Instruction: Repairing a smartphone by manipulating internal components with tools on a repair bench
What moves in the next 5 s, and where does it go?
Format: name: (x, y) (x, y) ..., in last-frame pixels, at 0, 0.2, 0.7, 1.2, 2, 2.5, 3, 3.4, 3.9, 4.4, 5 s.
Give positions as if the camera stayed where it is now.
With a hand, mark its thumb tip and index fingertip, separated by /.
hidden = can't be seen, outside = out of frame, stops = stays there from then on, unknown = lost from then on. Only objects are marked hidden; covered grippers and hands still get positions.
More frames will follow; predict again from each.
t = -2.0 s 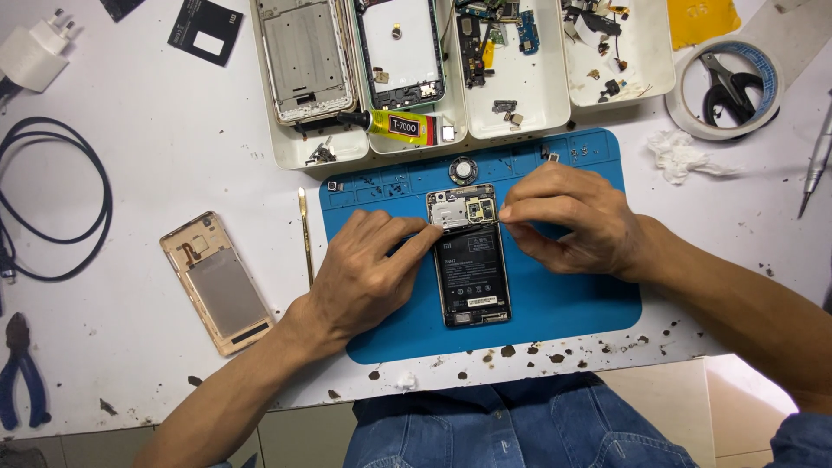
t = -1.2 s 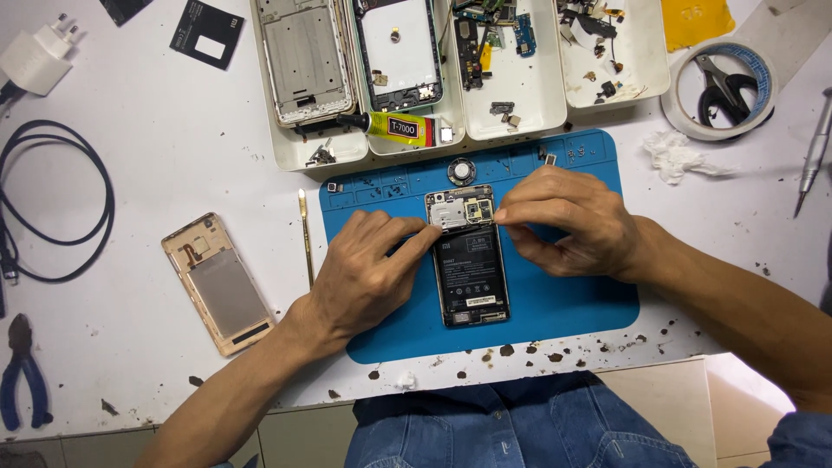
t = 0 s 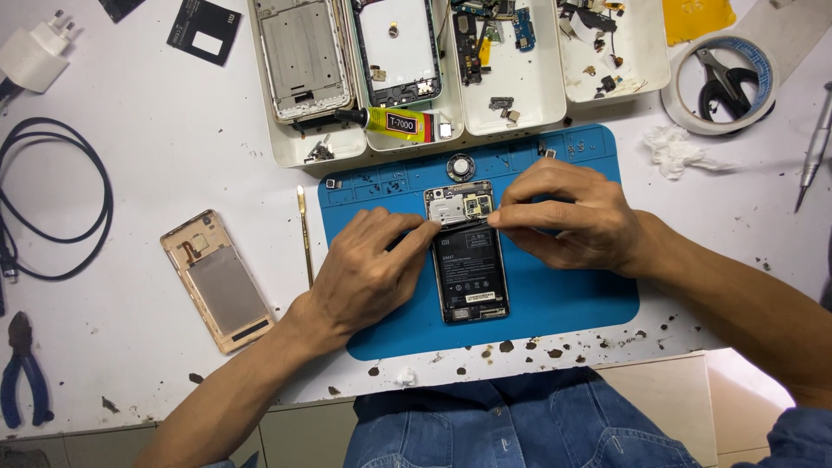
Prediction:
right hand: (499, 218)/(493, 225) (501, 216)/(492, 225) (507, 215)/(491, 219) (506, 214)/(493, 217) (502, 215)/(492, 219) (502, 211)/(488, 213) (502, 214)/(489, 209) (500, 213)/(490, 212) (503, 218)/(487, 215) (503, 212)/(494, 208) (506, 187)/(497, 162)

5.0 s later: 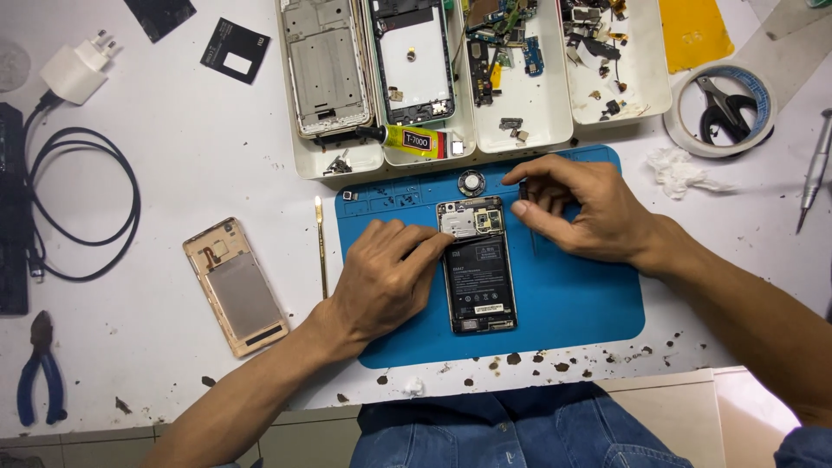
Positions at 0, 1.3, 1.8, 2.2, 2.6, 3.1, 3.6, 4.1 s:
black ESD tweezers: (460, 239) (339, 190) (349, 199) (350, 200) (356, 203) (351, 211) (369, 226) (378, 246)
left hand: (438, 240)/(451, 241) (321, 192)/(331, 186) (336, 203)/(342, 197) (335, 201)/(343, 195) (340, 207)/(351, 197) (347, 212)/(348, 203) (346, 242)/(375, 236) (378, 262)/(390, 250)
right hand: (516, 202)/(507, 178) (524, 218)/(502, 217) (522, 219)/(501, 216) (522, 219)/(502, 216) (523, 221)/(502, 218) (523, 219)/(500, 210) (526, 229)/(510, 208) (520, 239)/(505, 211)

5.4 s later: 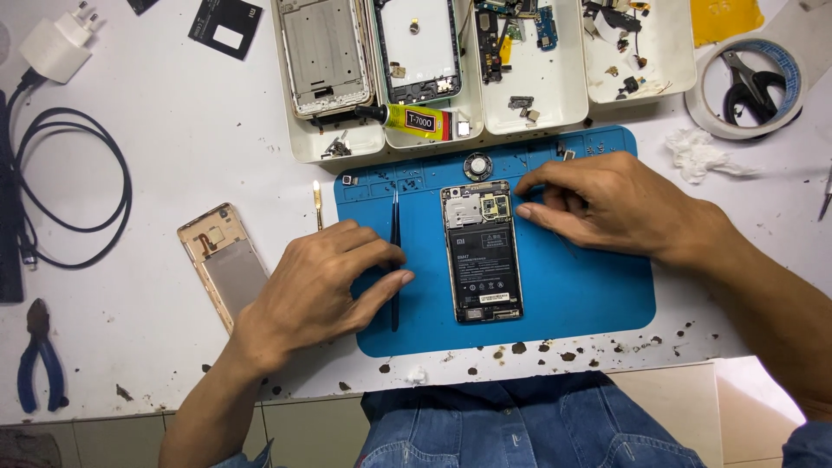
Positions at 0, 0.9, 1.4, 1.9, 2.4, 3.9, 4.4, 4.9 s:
black ESD tweezers: (395, 260) (502, 326) (584, 147) (583, 132) (589, 140) (594, 147) (579, 160) (577, 175)
left hand: (409, 277)/(401, 260) (464, 346)/(488, 308) (454, 282)/(450, 234) (470, 320)/(469, 225) (474, 333)/(475, 226) (474, 328)/(470, 281) (458, 305)/(456, 288) (461, 266)/(436, 245)
right hand: (527, 220)/(516, 192) (507, 307)/(490, 293) (547, 182)/(548, 158) (545, 165)/(550, 144) (550, 167)/(558, 150) (554, 175)/(556, 153) (543, 193)/(540, 176) (536, 201)/(530, 187)

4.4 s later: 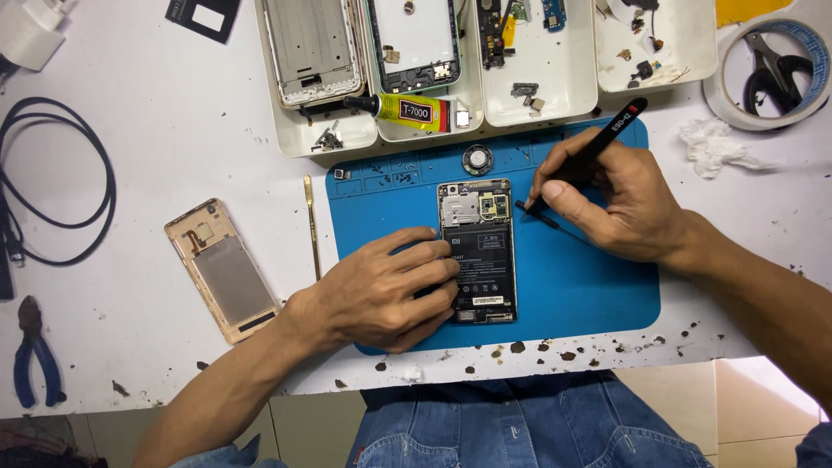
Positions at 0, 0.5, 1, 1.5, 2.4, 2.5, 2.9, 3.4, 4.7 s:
black ESD tweezers: (585, 156) (583, 172) (573, 192) (569, 181) (583, 169) (598, 158) (605, 158) (594, 168) (546, 252)
left hand: (455, 308)/(452, 291) (457, 269)/(431, 246) (461, 275)/(424, 255) (459, 278)/(430, 250) (469, 283)/(458, 205) (473, 282)/(463, 203) (475, 282)/(473, 198) (471, 280)/(459, 203) (448, 250)/(405, 271)
right hand: (545, 190)/(543, 172) (538, 200)/(531, 185) (528, 207)/(519, 191) (541, 191)/(528, 169) (550, 178)/(544, 162) (567, 168)/(556, 153) (572, 164)/(558, 149) (558, 183)/(554, 159) (518, 250)/(501, 255)

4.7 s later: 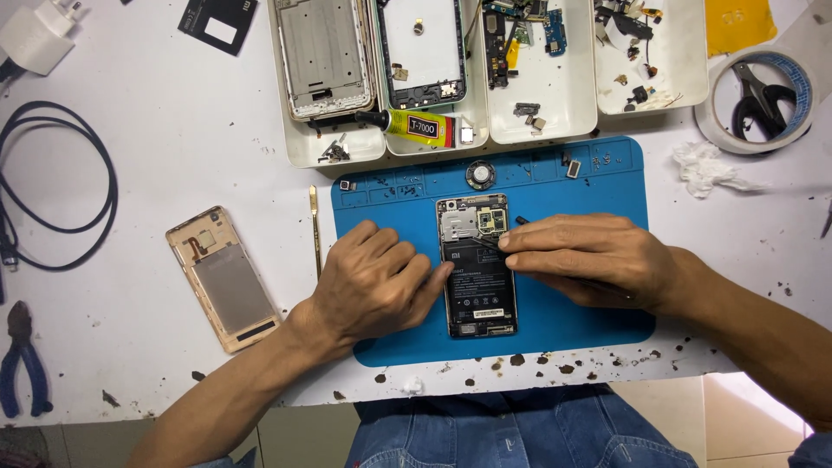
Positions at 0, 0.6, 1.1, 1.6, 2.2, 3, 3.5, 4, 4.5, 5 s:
black ESD tweezers: (549, 266) (538, 271) (534, 275) (526, 286) (519, 289) (548, 276) (544, 274) (528, 296) (529, 293) (573, 221)
left hand: (452, 263)/(409, 283) (456, 271)/(417, 280) (455, 271)/(419, 278) (455, 273)/(420, 277) (455, 272)/(421, 277) (459, 272)/(414, 278) (459, 272)/(415, 277) (457, 272)/(415, 276) (452, 251)/(433, 242) (454, 245)/(450, 219)
right hand: (520, 264)/(505, 269) (516, 269)/(497, 274) (514, 268)/(494, 270) (510, 283)/(485, 281) (503, 302)/(482, 293) (540, 276)/(509, 266) (537, 277)/(507, 262) (519, 294)/(488, 287) (520, 289)/(487, 284) (533, 230)/(524, 215)

